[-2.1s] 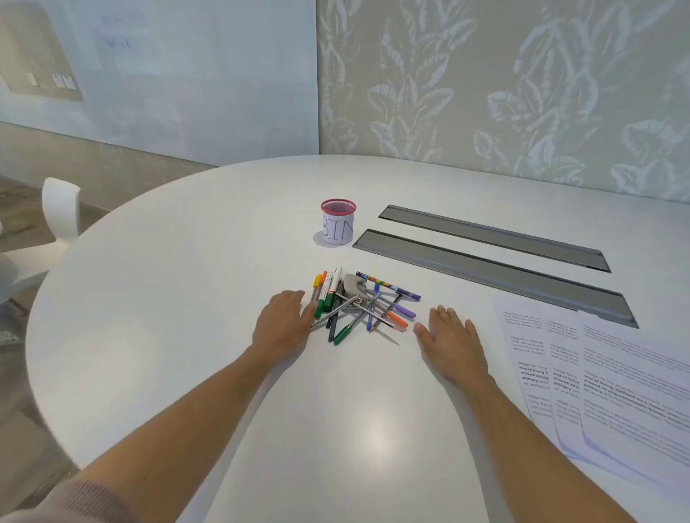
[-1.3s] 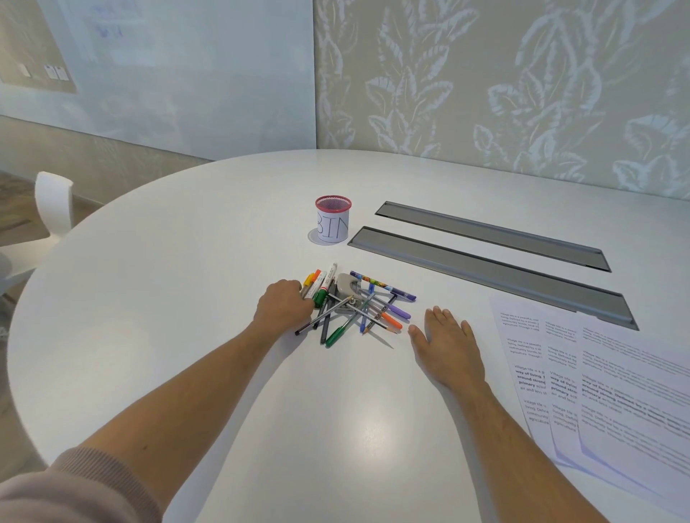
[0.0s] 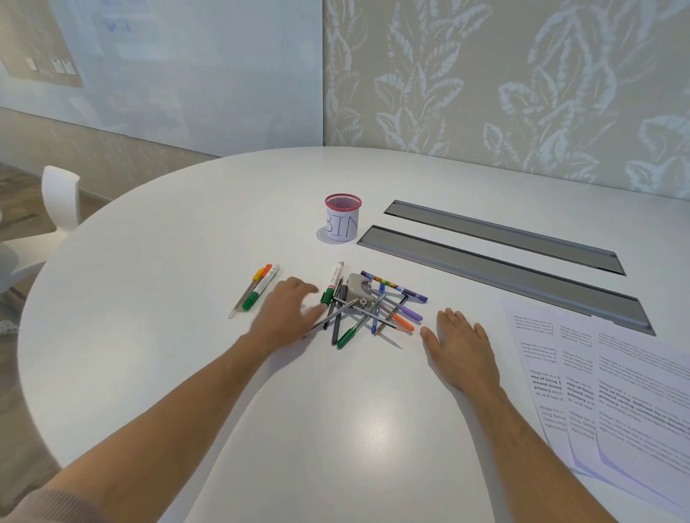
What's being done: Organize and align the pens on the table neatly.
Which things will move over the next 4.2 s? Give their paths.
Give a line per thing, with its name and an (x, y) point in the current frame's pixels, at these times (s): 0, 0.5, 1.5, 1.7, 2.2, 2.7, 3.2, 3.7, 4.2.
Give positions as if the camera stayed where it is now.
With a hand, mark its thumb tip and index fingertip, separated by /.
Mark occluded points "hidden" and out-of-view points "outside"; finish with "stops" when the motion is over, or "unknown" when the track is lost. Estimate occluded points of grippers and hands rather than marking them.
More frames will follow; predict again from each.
pair of black striped pencils: (335, 315) (347, 313) (372, 315) (376, 315) (323, 267) (291, 283) (273, 301) stops
bunch of green marker and black pens: (335, 294) (335, 294) (335, 294) (335, 294) (335, 294) (335, 294) (337, 291) (334, 287) (309, 285)
left hand: (326, 306)/(319, 292) (340, 315)/(338, 313) (365, 318)/(374, 307) (369, 319)/(377, 308) (311, 276)/(312, 271) (276, 290)/(277, 283) (341, 297)/(323, 281) (320, 299)/(316, 297) (293, 296)/(291, 296)

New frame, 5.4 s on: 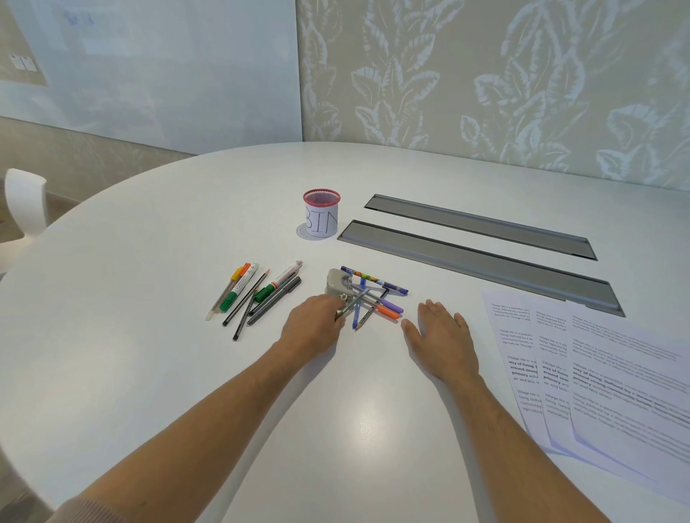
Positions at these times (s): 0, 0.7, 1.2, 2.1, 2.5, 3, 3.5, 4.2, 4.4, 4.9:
green-capped ballpoint pen: (349, 305) (375, 278) (391, 284) (326, 260) (299, 284) (302, 290) (306, 300) stops
blue multicolored patterned pen: (374, 280) (382, 284) (392, 284) (330, 256) (300, 272) (315, 286) stops
pair of orange and purple pens: (377, 304) (377, 304) (377, 304) (377, 304) (377, 304) (377, 304) (386, 309) (399, 311) (414, 304) (344, 256)
left hand: (344, 313)/(339, 312) (353, 272)/(361, 271) (371, 273)/(376, 278) (311, 271)/(315, 267) (278, 289)/(281, 289) (313, 281)/(320, 267) (383, 313)/(391, 292) (391, 308)/(400, 300) (398, 304)/(412, 294) (340, 265)/(338, 258)

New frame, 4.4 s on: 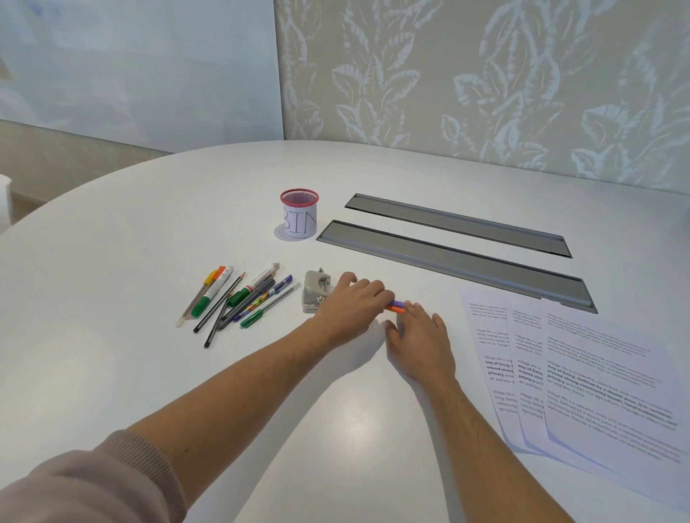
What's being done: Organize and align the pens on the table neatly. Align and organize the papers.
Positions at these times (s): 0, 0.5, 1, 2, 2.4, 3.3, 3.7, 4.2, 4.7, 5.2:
pair of orange and purple pens: (391, 305) (320, 258) (262, 279) (254, 301) stops
blue pen and striped pencil pair: (341, 310) (341, 310) (341, 310) (355, 297) (357, 306) (288, 266) (272, 280) (269, 286) (267, 291) (264, 296)
gray metal hole punch: (316, 290) (316, 290) (316, 290) (316, 290) (316, 290) (316, 290) (316, 290) (316, 290) (320, 292) (346, 300)
left hand: (376, 306)/(390, 295) (316, 267)/(314, 260) (255, 286)/(249, 289) (344, 320)/(341, 311) (342, 328)/(340, 318) (271, 283)/(274, 293) (251, 297)/(248, 299) (305, 275)/(290, 279) (314, 280)/(304, 278) (336, 287)/(336, 285)
right hand: (390, 320)/(398, 308) (392, 321)/(402, 304) (393, 321)/(404, 304) (392, 320)/(403, 303) (392, 320)/(403, 303) (393, 321)/(403, 305) (392, 322)/(402, 306) (392, 322)/(402, 306) (393, 324)/(403, 308) (473, 328)/(485, 308)

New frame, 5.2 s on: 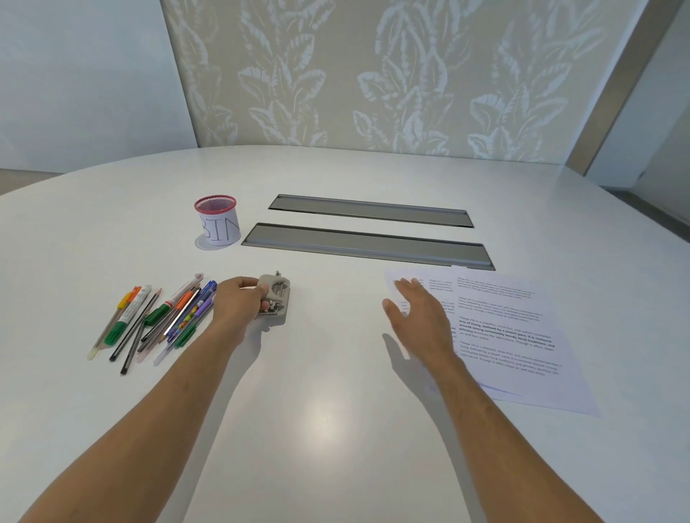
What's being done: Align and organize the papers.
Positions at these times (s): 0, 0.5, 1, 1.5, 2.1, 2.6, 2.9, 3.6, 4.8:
gray metal hole punch: (273, 297) (304, 315) (313, 319) stops
stack of printed paper sheets: (480, 331) (479, 333) (478, 334) (464, 334) (457, 334) (455, 332) (450, 329) (440, 327) (467, 266)
left hand: (264, 286)/(263, 285) (293, 303)/(292, 300) (298, 292)/(281, 295) (400, 335)/(375, 318) (421, 323)/(392, 305) (406, 314)/(374, 307) (412, 328)/(406, 315) (419, 336)/(410, 314) (423, 291)/(415, 255)
right hand: (392, 300)/(401, 281) (454, 329)/(466, 313) (467, 347)/(480, 331) (447, 348)/(458, 330) (438, 352)/(450, 332) (439, 352)/(450, 333) (444, 352)/(442, 334) (438, 353)/(429, 341) (532, 272)/(520, 254)

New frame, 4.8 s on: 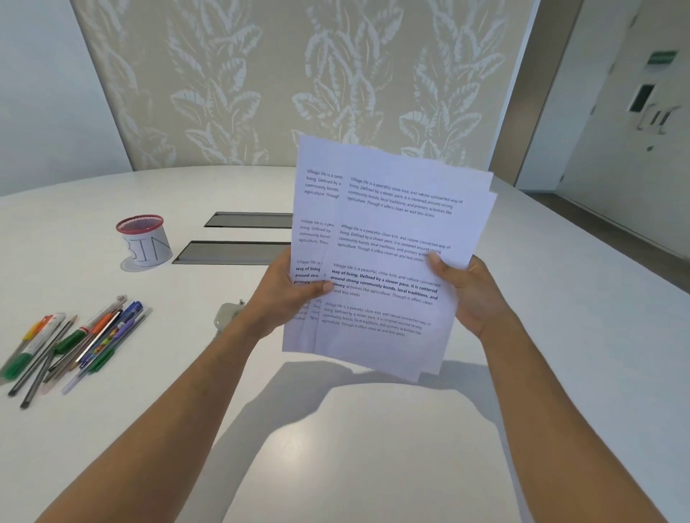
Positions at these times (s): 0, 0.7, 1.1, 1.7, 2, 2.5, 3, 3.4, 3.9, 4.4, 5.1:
stack of printed paper sheets: (381, 261) (373, 262) (373, 256) (367, 262) (372, 256) (348, 218) (368, 238) (374, 274) (371, 275) (362, 274) (366, 291)
left hand: (333, 285)/(326, 253) (333, 268)/(320, 238) (327, 257)/(317, 234) (326, 293)/(321, 267) (333, 290)/(331, 271) (335, 269)/(333, 257) (363, 285)/(355, 270) (298, 276)/(289, 266) (299, 285)/(291, 270) (297, 284)/(288, 268) (301, 289)/(292, 274)
right hand: (428, 258)/(420, 244) (407, 282)/(410, 252) (416, 277)/(417, 251) (399, 301)/(399, 274) (400, 305)/(400, 281) (408, 295)/(423, 283) (411, 305)/(418, 281) (440, 308)/(440, 290) (441, 279)/(443, 267) (427, 292)/(433, 275) (430, 304)/(434, 286)

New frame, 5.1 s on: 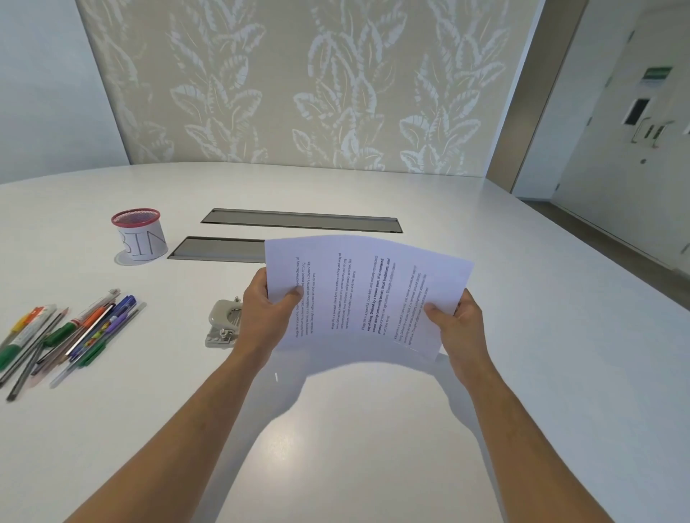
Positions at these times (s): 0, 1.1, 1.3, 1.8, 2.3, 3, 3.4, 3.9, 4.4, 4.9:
stack of printed paper sheets: (363, 291) (380, 266) (387, 263) (393, 262) (370, 242) (366, 252) (368, 251) (343, 223) (366, 249) (374, 265)
left hand: (298, 287)/(290, 273) (314, 283)/(308, 268) (324, 292)/(319, 278) (305, 280)/(302, 270) (330, 240)/(318, 223) (323, 268)/(315, 254) (324, 272)/(315, 257) (325, 264)/(307, 248) (325, 275)/(309, 261) (288, 260)/(278, 248)
right hand: (427, 307)/(431, 288) (413, 302)/(415, 292) (407, 293)/(406, 281) (418, 276)/(420, 255) (400, 253)/(399, 238) (391, 281)/(391, 271) (388, 290)/(389, 279) (410, 297)/(410, 291) (408, 303)/(415, 282) (433, 283)/(437, 267)

